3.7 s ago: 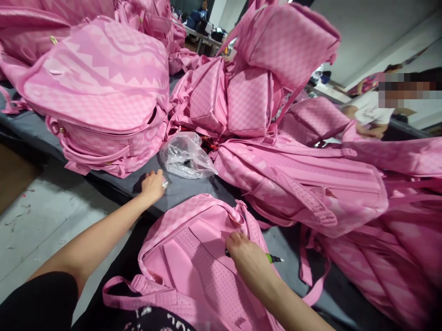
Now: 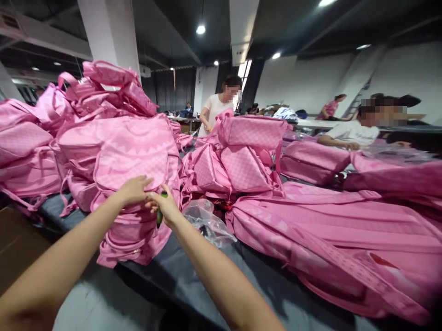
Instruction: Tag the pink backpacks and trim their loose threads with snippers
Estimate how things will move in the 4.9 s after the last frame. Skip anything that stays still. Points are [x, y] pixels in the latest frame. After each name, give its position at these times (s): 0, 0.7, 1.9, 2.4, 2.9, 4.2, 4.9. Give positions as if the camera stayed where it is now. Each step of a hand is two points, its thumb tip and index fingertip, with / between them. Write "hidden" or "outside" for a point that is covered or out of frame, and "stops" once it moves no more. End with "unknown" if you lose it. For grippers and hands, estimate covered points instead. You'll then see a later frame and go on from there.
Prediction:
pink patterned backpack: [135, 158] [186, 205] stops
pink patterned backpack: [331, 244] [331, 244] [386, 255] [356, 266] outside outside outside
green thread snippers: [161, 210] [366, 301] hidden outside hidden outside outside
left hand: [151, 197]/[152, 182] [153, 209]/[157, 188] [383, 221]/[377, 207] [308, 263]/[277, 240] outside outside/[319, 317] outside
right hand: [150, 195]/[159, 186] [307, 266]/[283, 244] [355, 300]/[348, 287] [408, 314]/[386, 303] unknown

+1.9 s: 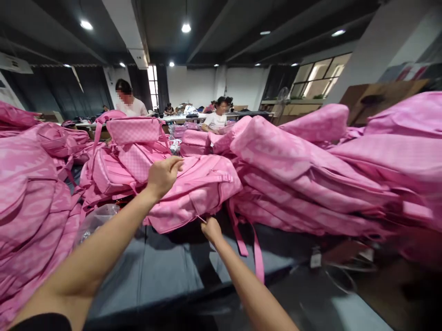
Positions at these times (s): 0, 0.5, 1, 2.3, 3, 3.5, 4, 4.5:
pink patterned backpack: [193, 191] [189, 205] [165, 319] [163, 306] [157, 287] [155, 278] [157, 274] [156, 274]
green thread snippers: hidden [200, 238] hidden [217, 295] [217, 292] [213, 283] [213, 274] [214, 275]
left hand: [176, 174]/[178, 167] [166, 216]/[156, 210] outside [179, 252]/[169, 247] [190, 281]/[187, 276] [187, 277]/[186, 278] stops

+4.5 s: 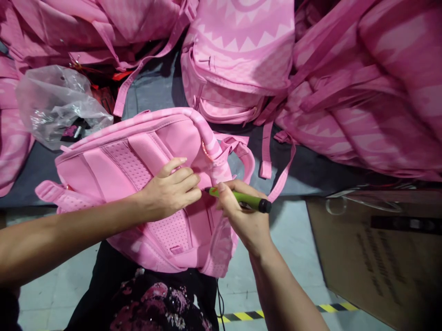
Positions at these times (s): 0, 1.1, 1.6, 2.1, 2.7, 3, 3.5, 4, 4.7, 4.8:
pink patterned backpack: [148, 191] [157, 279] [168, 269] [177, 240] [175, 237] [173, 236] [167, 230] [166, 231] [170, 231] [172, 232]
green thread snippers: [240, 198] [249, 300] [179, 259] [167, 263] [177, 225] [173, 215] [169, 217] [171, 218] [171, 218] [166, 218]
left hand: [193, 189]/[192, 191] [182, 263]/[160, 236] [143, 199]/[167, 179] [141, 183]/[163, 156] [152, 187]/[171, 156] [151, 184]/[170, 154] stops
right hand: [217, 183]/[215, 196] [192, 254]/[201, 236] [159, 239]/[148, 227] [151, 253]/[139, 241] [162, 229]/[158, 210] [163, 214]/[159, 208] [158, 214]/[154, 207] stops

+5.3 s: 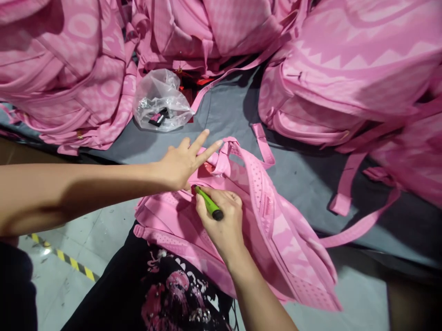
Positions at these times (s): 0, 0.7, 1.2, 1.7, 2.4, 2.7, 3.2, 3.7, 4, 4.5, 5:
pink patterned backpack: [231, 230] [230, 228] [228, 228] [225, 225] [209, 216] [193, 205] [206, 212] [209, 207] [204, 209] [209, 213] [201, 235]
green thread snippers: [209, 203] [207, 205] [201, 197] [202, 195] [193, 132] [191, 115] [254, 145] [224, 133] [221, 136] [256, 124] [233, 179]
clear plastic bag: [161, 101] [161, 101] [161, 101] [161, 101] [161, 101] [158, 108] [204, 120] [199, 117] [204, 120] [211, 126] [211, 126]
black and pink tag: [158, 119] [158, 119] [158, 119] [158, 119] [158, 119] [158, 119] hidden hidden hidden [233, 127] [207, 169]
left hand: [186, 184]/[220, 143] [184, 170]/[224, 145] [184, 170]/[224, 146] [183, 168]/[223, 147] [197, 168]/[220, 151] [192, 180]/[215, 150] [175, 175]/[215, 148] [174, 172]/[213, 147] [171, 170]/[210, 146] [172, 167]/[211, 147] [180, 174]/[178, 150]
right hand: [201, 197]/[199, 192] [197, 199]/[195, 192] [193, 192]/[193, 185] [192, 191]/[191, 184] unknown

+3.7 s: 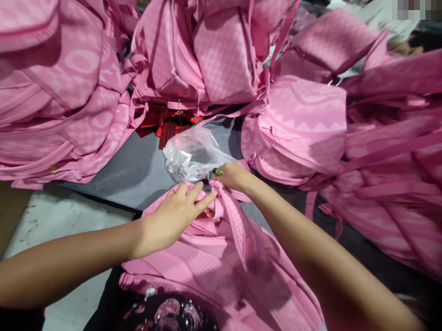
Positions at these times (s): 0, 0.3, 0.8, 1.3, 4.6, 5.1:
pink patterned backpack: [218, 267] [213, 271] [216, 269] [209, 283] hidden [368, 219]
green thread snippers: [218, 172] [212, 171] [249, 171] [240, 234] hidden hidden
clear plastic bag: [195, 155] [197, 156] [213, 157] stops
black and pink tag: hidden hidden [231, 175] [217, 227] hidden hidden
left hand: [173, 217]/[214, 193] [170, 215]/[212, 192] [171, 212]/[212, 193] [184, 225]/[181, 197] unknown
right hand: [213, 181]/[216, 180] [207, 180]/[209, 176] [237, 179]/[240, 178] [244, 238]/[219, 221] unknown

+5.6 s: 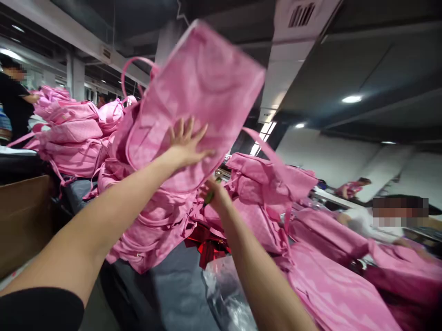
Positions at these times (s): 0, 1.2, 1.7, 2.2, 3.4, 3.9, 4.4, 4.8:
pink patterned backpack: [190, 110] [174, 152] [174, 152] [174, 152] [174, 152] [174, 152] [174, 152] hidden
pink patterned backpack: [331, 294] [331, 294] [331, 294] [352, 318] outside hidden outside outside
green thread snippers: [209, 194] [183, 244] [221, 257] outside hidden hidden hidden hidden
left hand: [210, 156]/[201, 130] [133, 206]/[131, 208] [147, 257]/[134, 247] outside/[208, 307] outside unknown
right hand: [197, 184]/[195, 183] [183, 240]/[180, 236] [223, 258]/[214, 252] outside unknown

